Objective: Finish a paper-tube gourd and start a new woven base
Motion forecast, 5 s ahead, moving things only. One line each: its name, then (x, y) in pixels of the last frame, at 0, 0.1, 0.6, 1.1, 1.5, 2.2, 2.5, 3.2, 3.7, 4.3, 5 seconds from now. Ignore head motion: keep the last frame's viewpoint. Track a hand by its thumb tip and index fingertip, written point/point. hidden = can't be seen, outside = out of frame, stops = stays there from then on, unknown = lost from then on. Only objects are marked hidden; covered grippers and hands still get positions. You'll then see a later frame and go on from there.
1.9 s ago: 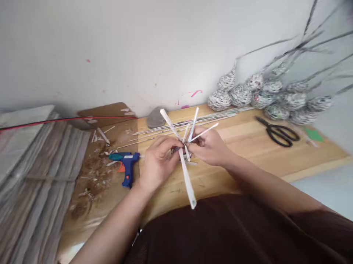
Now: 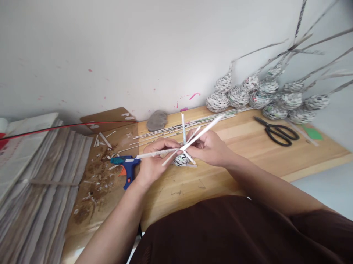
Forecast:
woven paper-tube gourd: (182, 157) (183, 157) (179, 156) (181, 157) (180, 158) (180, 159) (181, 159) (183, 158) (180, 154) (178, 149) (181, 151)
black scissors: (277, 131) (277, 131) (277, 131) (277, 131) (277, 131) (277, 131) (277, 131) (277, 131) (274, 131) (207, 170) (203, 168)
left hand: (182, 153)/(180, 149) (183, 154)/(179, 152) (179, 153)/(177, 152) (182, 152)/(184, 148) (184, 153)/(187, 150) (182, 153)/(184, 148) (180, 152)/(183, 148) (176, 153)/(180, 149) (167, 147)/(168, 140) (165, 146)/(164, 139) (166, 147)/(166, 142)
right hand: (184, 151)/(189, 149) (184, 152)/(188, 150) (185, 153)/(181, 150) (188, 152)/(178, 149) (189, 150)/(185, 149) (183, 151)/(187, 151) (191, 172)/(191, 159) (244, 140)/(243, 144) (278, 133)/(284, 135) (200, 187)/(212, 168) (206, 174)/(207, 160)

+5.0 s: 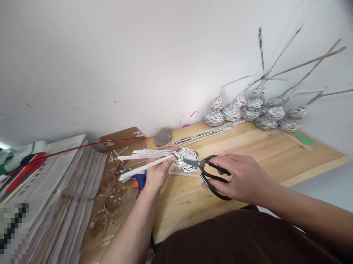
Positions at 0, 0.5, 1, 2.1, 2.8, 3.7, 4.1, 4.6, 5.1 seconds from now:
woven paper-tube gourd: (187, 159) (188, 160) (190, 165) (193, 171) (189, 164) (184, 157) (184, 156) (186, 157) (186, 161)
black scissors: (206, 171) (205, 171) (206, 164) (210, 169) (228, 157) (245, 145) stops
left hand: (174, 156)/(174, 152) (177, 158)/(175, 153) (181, 159)/(179, 154) (183, 161)/(183, 156) (182, 158)/(182, 156) (175, 153)/(176, 150) (175, 152)/(175, 149) (182, 156)/(182, 152) (183, 158)/(184, 154)
right hand: (210, 177)/(209, 166) (208, 177)/(209, 169) (212, 169)/(211, 158) (212, 175)/(214, 167) (230, 160)/(233, 160) (194, 149)/(191, 148) (190, 148)/(189, 150) (181, 171)/(174, 147) (180, 174)/(178, 162)

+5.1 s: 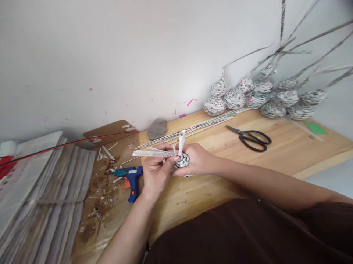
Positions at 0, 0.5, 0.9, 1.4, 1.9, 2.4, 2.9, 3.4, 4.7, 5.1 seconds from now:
black scissors: (250, 138) (250, 138) (250, 138) (250, 138) (250, 138) (250, 138) (248, 138) (221, 164) (209, 163) (209, 162)
left hand: (178, 157)/(179, 152) (179, 159)/(181, 155) (173, 152)/(175, 150) (175, 154)/(180, 151) (177, 157)/(182, 152) (177, 157)/(180, 152) (171, 153)/(173, 149) (174, 155)/(175, 150) (181, 158)/(180, 155) (180, 159)/(181, 154)
right hand: (174, 174)/(172, 161) (174, 172)/(172, 168) (175, 169)/(173, 144) (180, 157)/(175, 154) (184, 154)/(183, 154) (186, 162)/(181, 158) (256, 141)/(255, 141) (223, 171)/(227, 167) (209, 168)/(221, 164) (210, 165)/(220, 160)

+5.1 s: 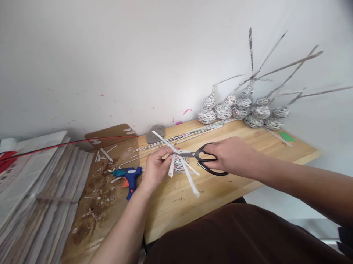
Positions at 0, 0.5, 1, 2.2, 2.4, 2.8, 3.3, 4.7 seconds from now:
woven paper-tube gourd: (179, 162) (179, 163) (178, 167) (178, 168) (177, 166) (178, 161) (174, 157) (173, 151)
black scissors: (202, 157) (205, 155) (204, 154) (203, 157) (214, 154) (237, 138) stops
left hand: (178, 155)/(179, 152) (180, 156)/(178, 153) (181, 160)/(179, 154) (181, 160)/(180, 155) (179, 159)/(178, 152) (178, 158)/(176, 152) (172, 152)/(170, 148) (172, 151)/(173, 147)
right hand: (203, 162)/(211, 158) (208, 159)/(212, 156) (207, 157)/(209, 149) (202, 161)/(207, 160) (215, 156)/(220, 156) (236, 137)/(240, 139) (174, 149)/(171, 149) (176, 155)/(172, 151)

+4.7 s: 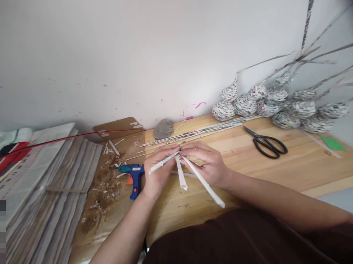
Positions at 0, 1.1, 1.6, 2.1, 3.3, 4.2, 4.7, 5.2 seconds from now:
left hand: (180, 155)/(180, 149) (181, 158)/(182, 150) (179, 155)/(180, 149) (180, 157)/(182, 148) (177, 157)/(184, 151) (182, 160)/(186, 154) stops
right hand: (183, 161)/(179, 157) (189, 156)/(186, 156) (189, 156)/(183, 157) (189, 154)/(186, 153) (185, 158)/(182, 155) (189, 155)/(185, 157) (188, 157)/(185, 158) (188, 159)/(185, 162)

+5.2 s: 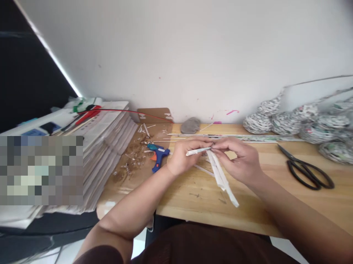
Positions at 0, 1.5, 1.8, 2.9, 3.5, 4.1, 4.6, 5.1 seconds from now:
woven paper-tube gourd: (208, 151) hidden (104, 186) (186, 135) stops
blue hot glue gun: (159, 153) (156, 154) (166, 152) (220, 147) stops
right hand: (214, 151)/(212, 151) (151, 163)/(160, 169) (161, 163)/(162, 166) (212, 155)/(206, 154) (211, 158)/(209, 159) (210, 158)/(206, 157) stops

